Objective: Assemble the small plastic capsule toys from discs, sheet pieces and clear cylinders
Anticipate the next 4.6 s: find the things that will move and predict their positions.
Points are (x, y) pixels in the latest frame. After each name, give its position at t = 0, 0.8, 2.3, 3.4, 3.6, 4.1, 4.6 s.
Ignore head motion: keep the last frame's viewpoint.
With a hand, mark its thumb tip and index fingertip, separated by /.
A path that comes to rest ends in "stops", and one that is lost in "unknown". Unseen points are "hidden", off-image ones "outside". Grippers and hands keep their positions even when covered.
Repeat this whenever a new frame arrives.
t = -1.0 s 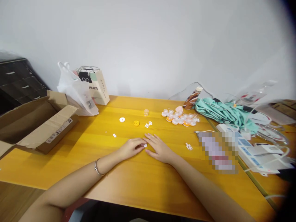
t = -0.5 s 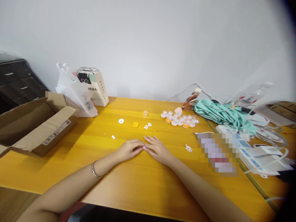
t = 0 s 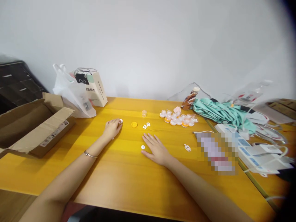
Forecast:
white plastic disc: (121, 121) (143, 147) (142, 145) stops
left hand: (121, 124)/(121, 122) (143, 151)/(146, 142) (140, 143)/(140, 144) (137, 148)/(142, 147) (138, 148)/(141, 148) (137, 148)/(143, 145) (137, 149)/(143, 146)
right hand: (143, 151)/(142, 137) (143, 155)/(144, 134) (144, 148)/(142, 142) (144, 147)/(140, 143) (143, 148)/(140, 144) (144, 148)/(141, 146) (144, 147)/(142, 146)

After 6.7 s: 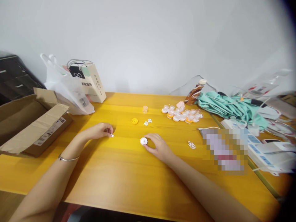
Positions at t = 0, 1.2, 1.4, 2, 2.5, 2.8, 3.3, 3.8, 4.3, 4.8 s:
tiny white plastic piece: (111, 135) (111, 135) (111, 135) (111, 135) (111, 135) (111, 135) (127, 136) (145, 136) (148, 138) hidden
left hand: (113, 135)/(111, 135) (139, 145)/(141, 144) (139, 144)/(142, 142) (139, 147)/(141, 145) (138, 149)/(144, 145) (120, 133)/(119, 133) (113, 134)/(114, 136) (143, 137)/(146, 137) (143, 144)/(146, 134) (144, 147)/(146, 140)
right hand: (146, 145)/(144, 138) (143, 146)/(143, 140) (144, 146)/(143, 140) (143, 146)/(143, 140) (143, 146)/(143, 140) (143, 147)/(144, 141) (143, 147)/(145, 140) (148, 140)/(147, 137) (151, 140)/(148, 139) (149, 144)/(146, 145)

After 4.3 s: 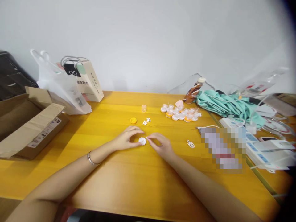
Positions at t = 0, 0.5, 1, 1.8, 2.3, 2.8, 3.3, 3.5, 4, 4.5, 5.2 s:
left hand: (142, 144)/(145, 134) (143, 146)/(145, 140) (143, 147)/(145, 139) (143, 149)/(143, 140) (143, 146)/(144, 139) (142, 144)/(145, 141) (143, 143)/(142, 142) (142, 142)/(143, 141) (143, 142)/(141, 142) (142, 144)/(143, 142) (142, 146)/(144, 142)
right hand: (150, 140)/(147, 139) (148, 143)/(145, 145) (149, 144)/(147, 146) (148, 146)/(144, 143) (146, 146)/(146, 136) (145, 142)/(145, 139) (145, 143)/(144, 139) (145, 143)/(145, 139) (144, 143)/(144, 139) (145, 142)/(144, 139) (146, 140)/(145, 137)

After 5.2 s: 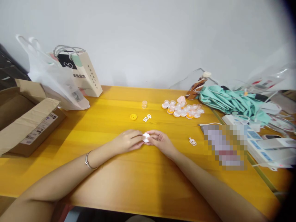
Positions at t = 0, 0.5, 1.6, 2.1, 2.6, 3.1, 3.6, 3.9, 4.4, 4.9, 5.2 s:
orange plastic disc: (133, 117) (133, 117) (133, 117) (133, 117) (133, 117) (133, 117) (133, 117) (134, 116) (138, 124) (141, 132) (142, 134)
left hand: (142, 143)/(145, 140) (144, 142)/(144, 135) (144, 139)/(144, 139) (144, 140)/(145, 139) (144, 141)/(145, 139) (143, 143)/(147, 140) (142, 142)/(145, 133) (135, 121)/(137, 113) (138, 124)/(140, 120) (138, 132)/(142, 127) (141, 136)/(144, 130)
right hand: (147, 137)/(146, 134) (146, 142)/(144, 131) (145, 144)/(145, 136) (145, 143)/(146, 135) (146, 143)/(146, 135) (148, 142)/(148, 134) (148, 140)/(147, 132) (147, 138)/(147, 130) (148, 139)/(148, 131) (146, 140)/(147, 133) (146, 143)/(147, 134)

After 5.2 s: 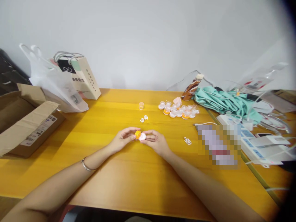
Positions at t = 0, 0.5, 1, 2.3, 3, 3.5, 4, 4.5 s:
left hand: (137, 136)/(140, 130) (138, 140)/(140, 131) (140, 142)/(141, 134) (138, 140)/(144, 133) (139, 142)/(144, 132) stops
right hand: (141, 142)/(143, 134) (141, 143)/(142, 136) (141, 143)/(141, 135) (141, 143)/(143, 136) (144, 137)/(140, 136) (142, 139)/(141, 135) (150, 131)/(149, 130) (185, 141)/(188, 135)

